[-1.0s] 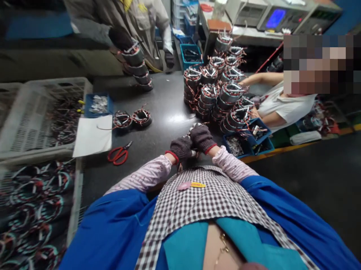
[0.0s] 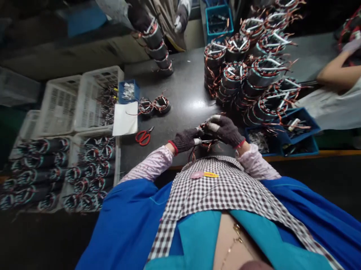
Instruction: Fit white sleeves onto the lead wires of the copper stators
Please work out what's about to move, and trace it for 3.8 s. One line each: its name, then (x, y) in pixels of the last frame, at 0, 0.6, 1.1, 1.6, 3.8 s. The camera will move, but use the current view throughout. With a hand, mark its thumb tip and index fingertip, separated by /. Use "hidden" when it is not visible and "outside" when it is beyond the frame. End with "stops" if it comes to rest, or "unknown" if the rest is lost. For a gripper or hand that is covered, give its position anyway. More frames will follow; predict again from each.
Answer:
copper stator with lead wires: (205, 133) (201, 134) (209, 134) (206, 134) (175, 132)
left hand: (198, 140)/(202, 135) (206, 142)/(202, 144) (206, 136)/(205, 132) (214, 144)/(211, 139) (201, 145)/(207, 140)

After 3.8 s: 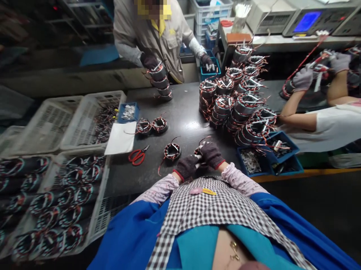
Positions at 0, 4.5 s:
copper stator with lead wires: (200, 154) (182, 139)
left hand: (198, 166)/(204, 161) (209, 168)/(205, 165)

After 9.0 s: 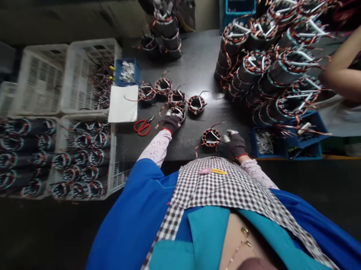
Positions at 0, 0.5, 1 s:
copper stator with lead wires: (177, 115) (175, 105) (175, 105)
left hand: (179, 123)/(177, 114) (210, 148)/(210, 143) (209, 134)/(209, 126)
right hand: (225, 136)/(225, 132) (216, 134)/(217, 134) (216, 139)/(214, 134)

